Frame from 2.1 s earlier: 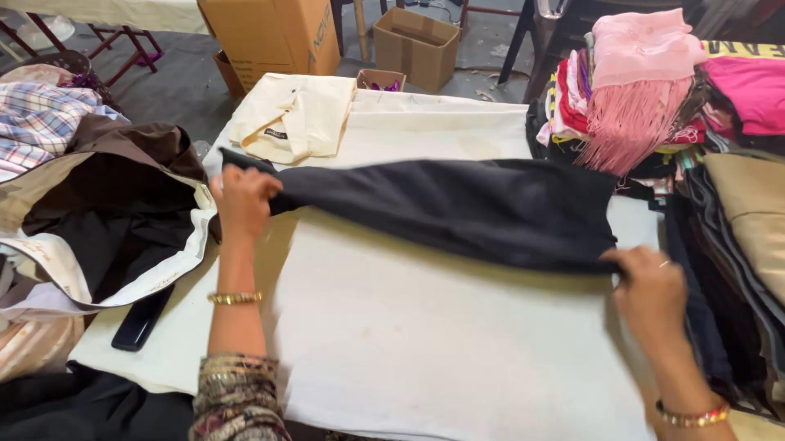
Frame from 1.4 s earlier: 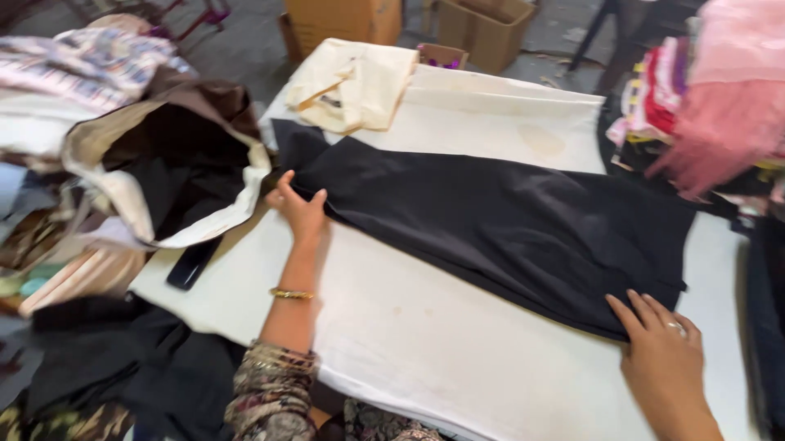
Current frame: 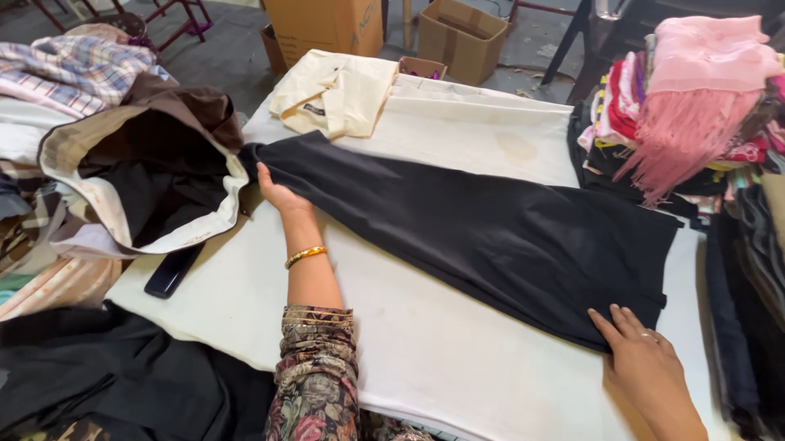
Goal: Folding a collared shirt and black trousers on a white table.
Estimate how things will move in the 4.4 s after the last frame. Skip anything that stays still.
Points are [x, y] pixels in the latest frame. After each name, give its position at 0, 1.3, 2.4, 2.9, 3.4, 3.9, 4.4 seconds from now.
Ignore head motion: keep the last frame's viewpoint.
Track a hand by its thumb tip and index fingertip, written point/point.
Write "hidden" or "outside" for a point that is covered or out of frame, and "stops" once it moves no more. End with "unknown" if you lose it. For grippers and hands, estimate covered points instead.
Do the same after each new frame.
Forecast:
black trousers: [478, 233] [516, 258] [449, 252] [366, 235] [361, 235] [376, 241] [373, 239]
left hand: [262, 160]/[276, 144] [395, 198]/[389, 162] [333, 138]/[332, 114] [125, 161]/[52, 150] [468, 199]/[469, 196] [495, 193]/[489, 193] [481, 189]/[478, 188]
right hand: [610, 354]/[596, 308] [607, 283]/[656, 249] [478, 213]/[503, 151] [508, 249]/[514, 217] [595, 213]/[596, 189] [581, 216]/[584, 204] [576, 199]/[585, 198]

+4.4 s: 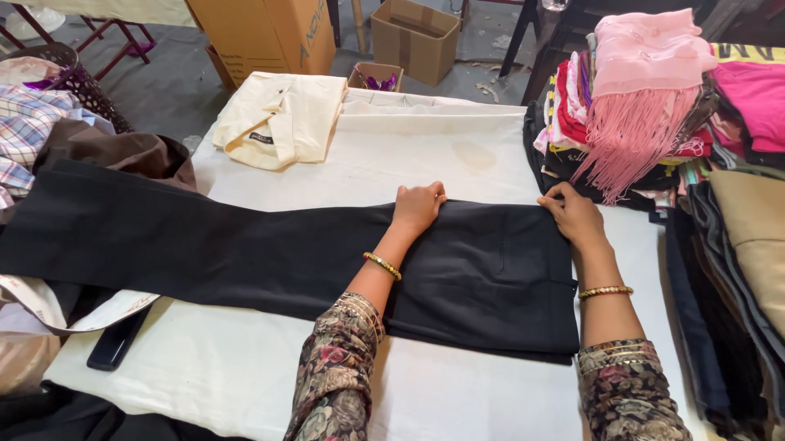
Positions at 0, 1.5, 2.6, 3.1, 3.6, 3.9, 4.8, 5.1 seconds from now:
black trousers: [337, 260] [318, 266] [345, 258] [345, 258] [350, 272] [350, 268] [354, 267] [373, 273]
left hand: [445, 197]/[443, 195] [398, 285]/[397, 240] [447, 286]/[441, 245] [268, 235]/[253, 213] [97, 233]/[50, 243] [90, 245]/[66, 256] [92, 216]/[85, 213] [307, 207]/[302, 209]
right hand: [539, 198]/[548, 197] [490, 274]/[497, 228] [465, 257]/[472, 220] [465, 255]/[476, 220] [447, 292]/[453, 253] stops

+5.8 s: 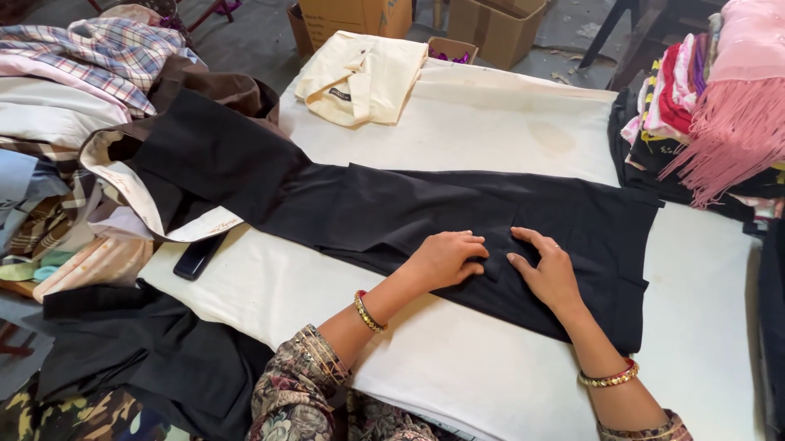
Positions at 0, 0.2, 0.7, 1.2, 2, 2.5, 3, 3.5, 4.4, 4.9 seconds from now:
black trousers: [423, 220] [425, 219] [439, 229] [426, 234] [467, 243] [491, 237] [491, 239] [491, 242] [495, 243] [500, 247]
left hand: [478, 268]/[484, 256] [473, 273]/[484, 256] [434, 197]/[439, 199] [323, 156]/[323, 151] [302, 139]/[294, 134] [489, 270]/[500, 239] [493, 253]/[503, 219] [505, 286]/[513, 232] [432, 232]/[424, 195] [439, 241]/[434, 197]
right hand: [511, 256]/[516, 229] [510, 255]/[514, 229] [508, 255]/[512, 230] [511, 263]/[504, 226] [510, 263]/[494, 237] [512, 258]/[516, 223] [509, 264]/[508, 247] [517, 262]/[518, 250] [548, 247]/[568, 215] [587, 276]/[611, 240]

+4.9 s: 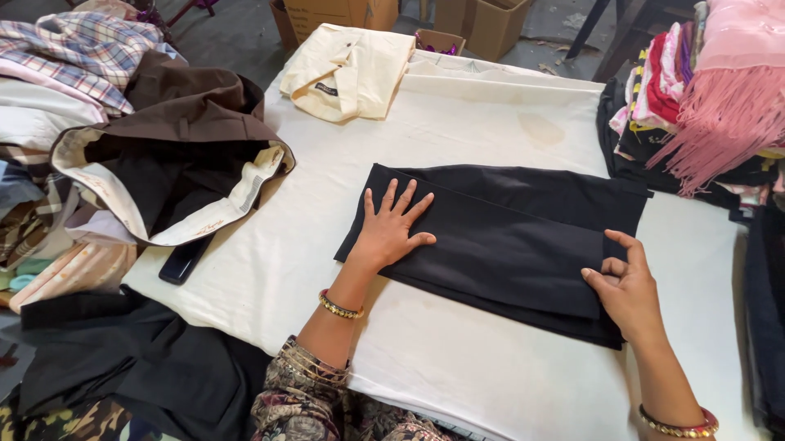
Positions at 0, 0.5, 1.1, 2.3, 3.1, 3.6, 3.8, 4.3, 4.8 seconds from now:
black trousers: [497, 245] [500, 246] [500, 246] [545, 254] [545, 256] [543, 254] [549, 252] [546, 255] [553, 251]
left hand: [435, 240]/[430, 196] [469, 259]/[472, 213] [364, 199]/[351, 190] [565, 254]/[567, 235] [578, 323]/[585, 276] [568, 302]/[576, 275] [496, 207]/[494, 191] [495, 232]/[497, 189] [495, 226]/[508, 186]
right hand: [583, 272]/[606, 236] [512, 277]/[524, 232] [526, 281]/[539, 241] [580, 248]/[591, 228] [560, 234]/[564, 202] [570, 238]/[585, 209] [594, 248]/[640, 216] [601, 268]/[630, 230] [584, 268]/[634, 202]

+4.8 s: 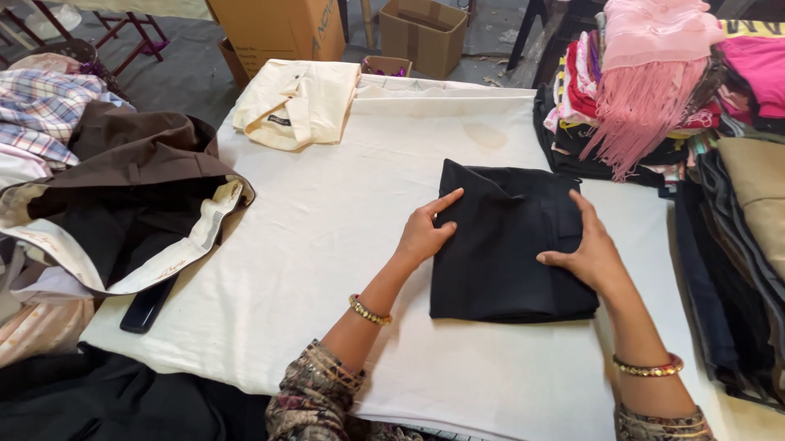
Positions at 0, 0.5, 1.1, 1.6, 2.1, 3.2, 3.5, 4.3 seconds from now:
black trousers: [512, 245] [463, 265] [469, 264] [474, 253] [473, 259] [470, 259] [466, 258] [467, 234]
left hand: [454, 227]/[461, 188] [411, 309]/[377, 259] [451, 235]/[454, 213] [457, 199]/[458, 184] [492, 262]/[495, 221] [422, 227]/[407, 206] [425, 229]/[405, 180] [411, 227]/[399, 184]
right hand: [540, 258]/[575, 191] [518, 224]/[512, 162] [527, 269]/[537, 254] [539, 228]/[550, 223] [509, 257]/[519, 222] [535, 255]/[562, 215] [530, 267]/[557, 210] [529, 223]/[565, 180]

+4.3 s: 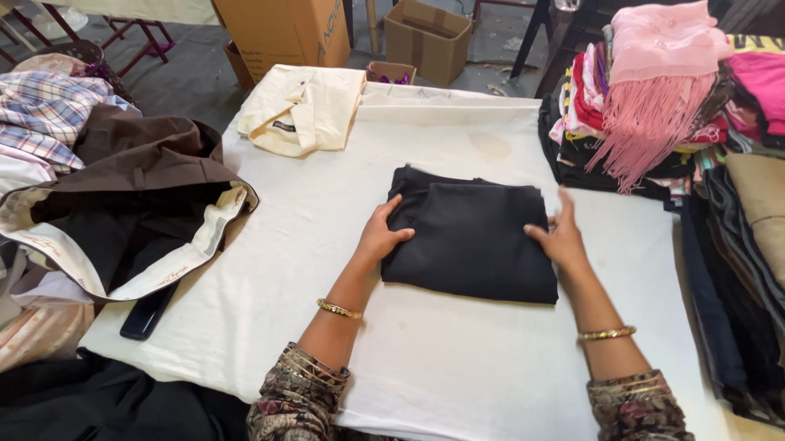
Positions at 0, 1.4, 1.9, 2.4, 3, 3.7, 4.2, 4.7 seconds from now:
black trousers: [469, 238] [469, 243] [469, 238] [468, 234] [462, 232] [472, 149] [480, 123] [478, 128]
left hand: [412, 231]/[400, 187] [467, 232]/[454, 192] [410, 208]/[395, 186] [419, 235]/[409, 186] [411, 238]/[405, 191] [426, 156]/[427, 101] [437, 137]/[414, 100] [428, 147]/[408, 121]
right hand: [531, 227]/[567, 184] [491, 235]/[506, 201] [521, 240]/[554, 198] [523, 234]/[547, 188] [513, 250]/[515, 198] [521, 168]/[529, 121] [527, 142]/[540, 114] [525, 155]/[536, 133]

